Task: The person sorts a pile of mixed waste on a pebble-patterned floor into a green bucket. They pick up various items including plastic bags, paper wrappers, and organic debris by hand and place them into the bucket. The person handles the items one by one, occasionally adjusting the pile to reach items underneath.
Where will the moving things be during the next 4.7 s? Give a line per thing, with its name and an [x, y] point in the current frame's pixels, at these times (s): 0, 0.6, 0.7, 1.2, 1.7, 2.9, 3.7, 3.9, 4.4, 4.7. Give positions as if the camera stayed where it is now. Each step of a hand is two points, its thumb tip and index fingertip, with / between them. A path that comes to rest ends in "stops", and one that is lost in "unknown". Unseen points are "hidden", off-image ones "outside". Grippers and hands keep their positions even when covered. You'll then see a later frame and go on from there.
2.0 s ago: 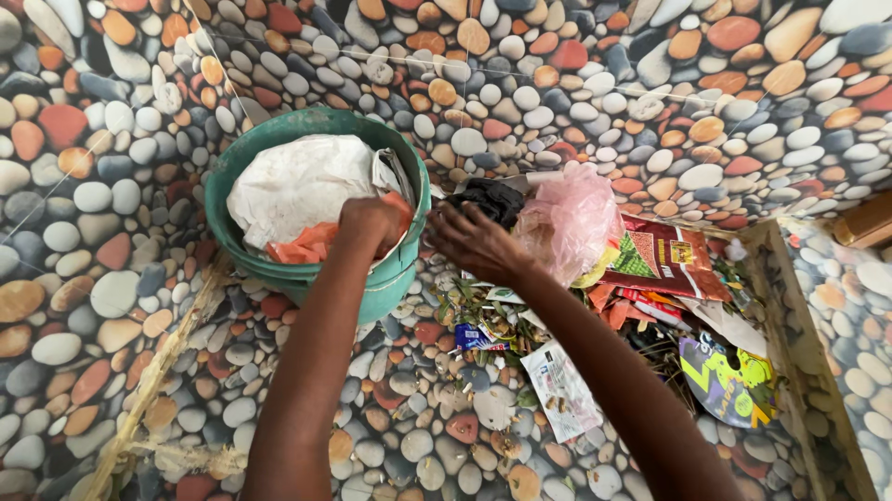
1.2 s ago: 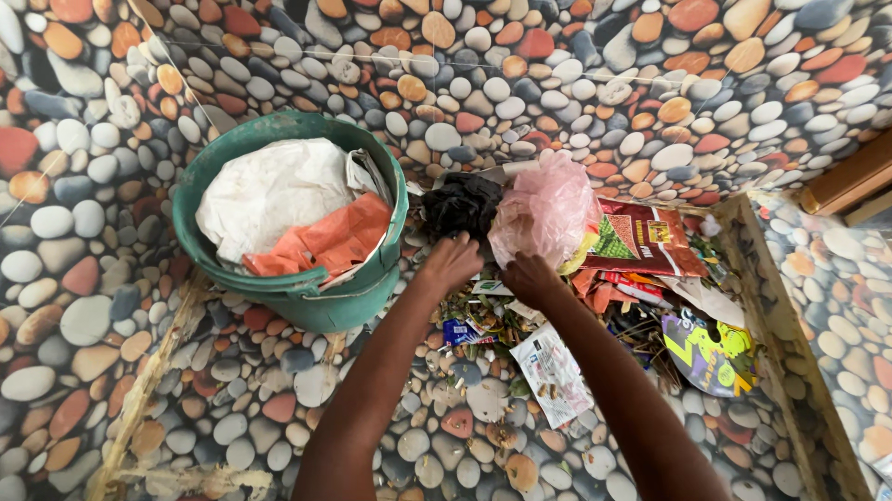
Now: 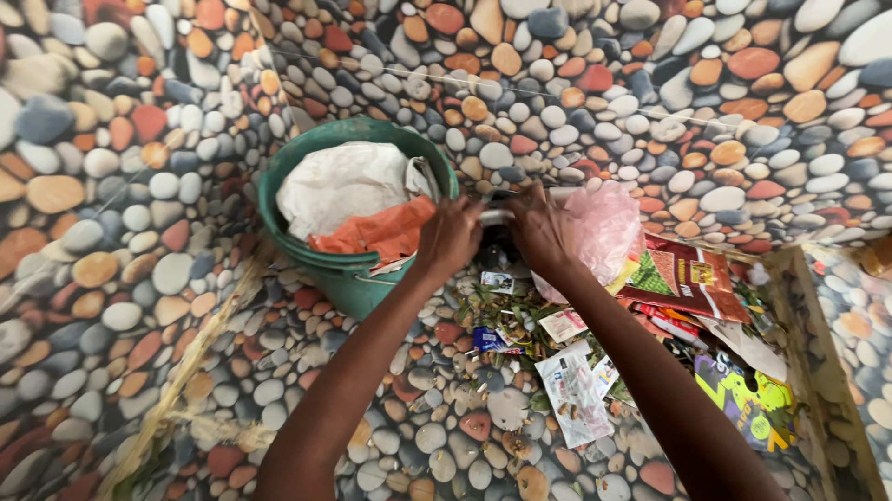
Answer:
long white and blue wrapper: [493, 217] [418, 199] [415, 203] [400, 220] stops
small pink and white packet: [563, 326] [563, 326] [563, 326] [563, 326] [565, 323] [569, 294] [573, 268] [577, 264] [508, 262] [475, 256]
left hand: [474, 226]/[478, 212] [416, 211]/[410, 186] [431, 210]/[428, 187] [513, 315]/[519, 304] [547, 348]/[537, 338] [549, 298]/[546, 294] [548, 275]/[551, 277] [555, 277]/[554, 282] [496, 286]/[475, 285] [467, 283]/[459, 274]
right hand: [510, 221]/[505, 208] [506, 198]/[484, 182] [528, 199]/[504, 185] [568, 264]/[559, 257] [567, 295]/[565, 292] [576, 300]/[572, 285] [585, 271]/[575, 259] [597, 259]/[580, 247] [533, 256]/[521, 235] [497, 265]/[482, 243]

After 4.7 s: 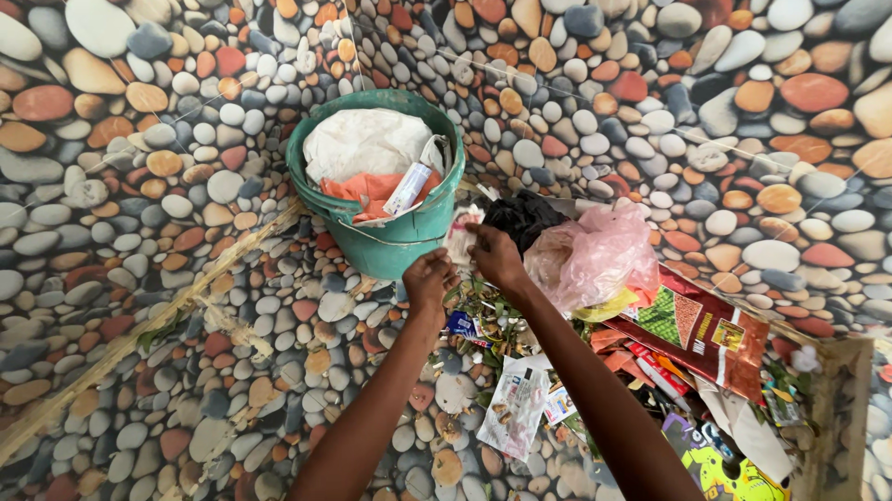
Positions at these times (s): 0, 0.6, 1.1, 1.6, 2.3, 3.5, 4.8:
small pink and white packet: [461, 237] [423, 164] [409, 157] stops
small white and blue printed card: [493, 272] [493, 272] [493, 272] [493, 272] [482, 275] [469, 222] [419, 179]
left hand: [448, 259]/[446, 251] [413, 193]/[419, 164] [413, 198]/[409, 178] [407, 223]/[406, 195] [466, 299]/[477, 286] [469, 251]/[468, 229] [431, 237]/[420, 190]
right hand: [471, 248]/[467, 225] [438, 189]/[436, 159] [442, 213]/[445, 181] [476, 246]/[474, 226] [496, 290]/[492, 282] [492, 241]/[489, 228] [466, 222]/[475, 199]

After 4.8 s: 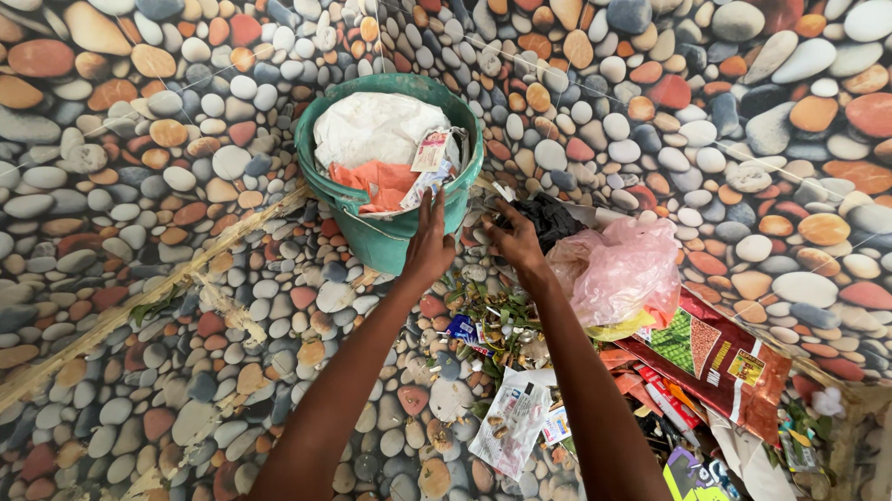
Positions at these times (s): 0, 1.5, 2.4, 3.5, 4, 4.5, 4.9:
handful of brown leaf scraps: hidden [492, 303] [492, 303] [480, 302] [505, 279] [523, 268] [520, 265]
left hand: [446, 239]/[438, 188] [464, 299]/[469, 271] [468, 293]/[481, 281] [477, 315]/[481, 301] [499, 296]/[502, 275] [517, 281]/[522, 267] [514, 263]/[516, 255]
right hand: [485, 226]/[496, 202] [515, 295]/[514, 285] [510, 298]/[507, 284] [480, 307]/[479, 293] [506, 291]/[503, 272] [528, 263]/[523, 256] [529, 252]/[533, 243]

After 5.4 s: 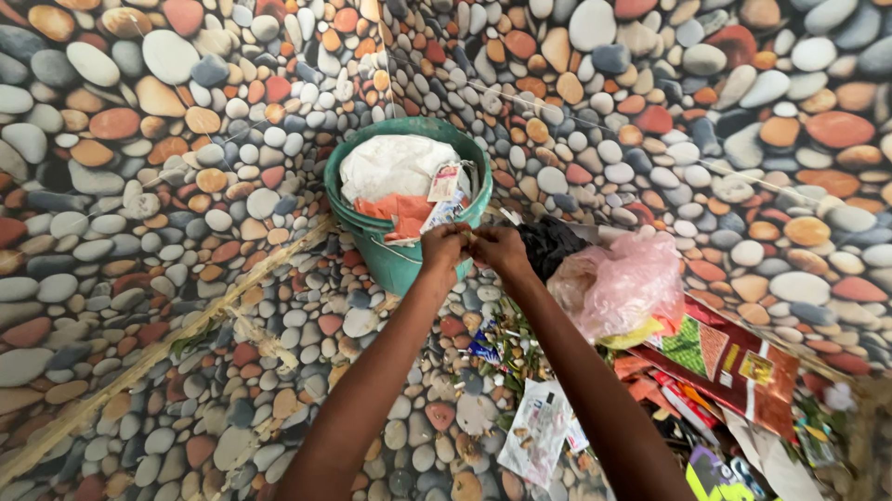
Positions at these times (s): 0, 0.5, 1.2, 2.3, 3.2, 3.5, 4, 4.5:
handful of brown leaf scraps: [470, 242] [422, 215] [432, 220] stops
handful of green leaves and scraps: hidden hidden [511, 315] [505, 326] [506, 308] [507, 294] [514, 284] [506, 271]
left hand: [468, 235]/[467, 227] [397, 177]/[383, 172] [485, 252]/[490, 249] [489, 337]/[486, 318] [499, 318]/[499, 301] [503, 308]/[503, 293] [510, 288]/[521, 283] [491, 257]/[507, 262]
right hand: [472, 237]/[470, 237] [433, 190]/[436, 180] [496, 253]/[489, 250] [517, 323]/[517, 305] [510, 311]/[508, 294] [511, 296]/[509, 285] [519, 290]/[515, 277] [516, 273]/[508, 263]

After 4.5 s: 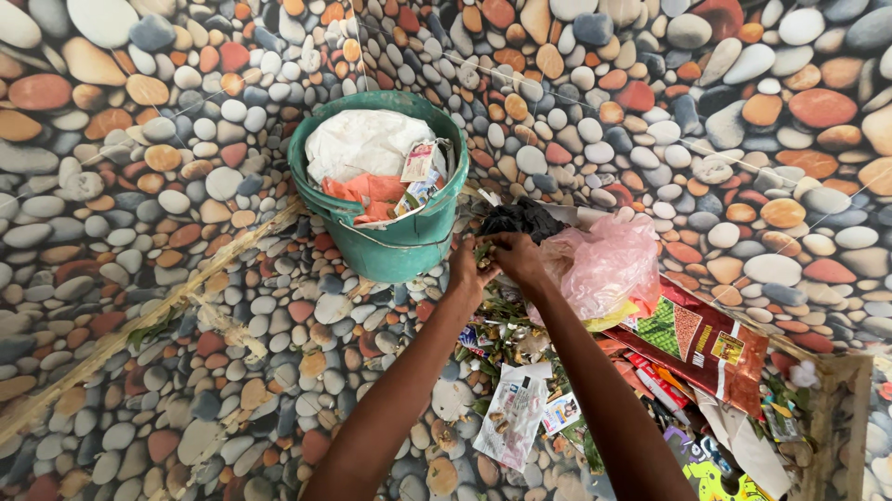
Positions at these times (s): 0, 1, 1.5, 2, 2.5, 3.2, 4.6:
handful of green leaves and scraps: [484, 252] [386, 192] stops
left hand: [468, 237]/[485, 242] [338, 125]/[360, 144] [390, 146]/[418, 156] [454, 206]/[467, 211] [476, 298]/[478, 290] [486, 319]/[490, 304] [486, 319]/[493, 311]
right hand: [493, 252]/[485, 242] [405, 170]/[402, 149] [435, 177]/[432, 166] [468, 225]/[461, 224] [501, 291]/[498, 281] [509, 313]/[505, 299] [494, 321]/[494, 304]

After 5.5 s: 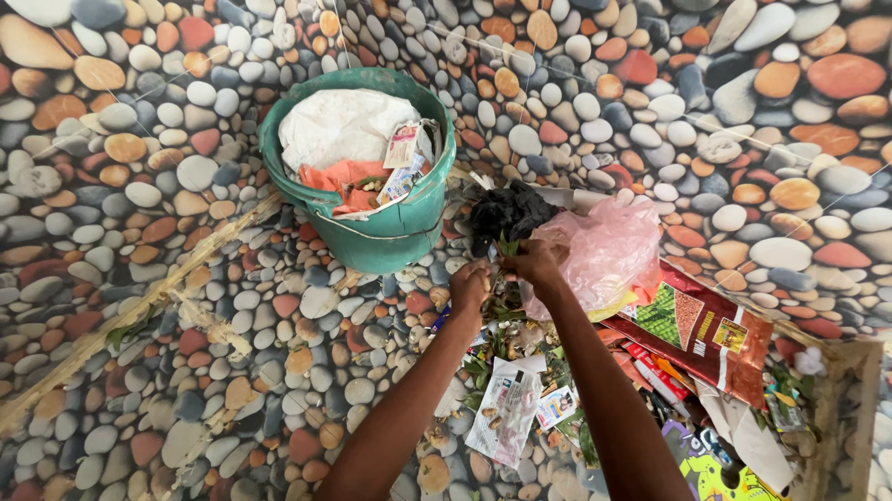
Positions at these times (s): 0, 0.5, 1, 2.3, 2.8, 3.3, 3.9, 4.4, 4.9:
bunch of green leaves: [505, 256] [491, 240] [423, 183] [366, 190] stops
left hand: [484, 273]/[489, 266] [479, 255]/[488, 259] [399, 207]/[407, 193] [450, 221]/[456, 209] [472, 282]/[478, 269] [480, 294]/[480, 274] [484, 318]/[494, 296] [481, 318]/[483, 305] [484, 320]/[491, 306]
right hand: [502, 259]/[504, 257] [488, 246]/[488, 243] [419, 185]/[421, 186] [469, 215]/[460, 204] [485, 271]/[481, 266] [511, 304]/[512, 296] [509, 309]/[503, 298] [507, 319]/[500, 302] [500, 318]/[497, 304]

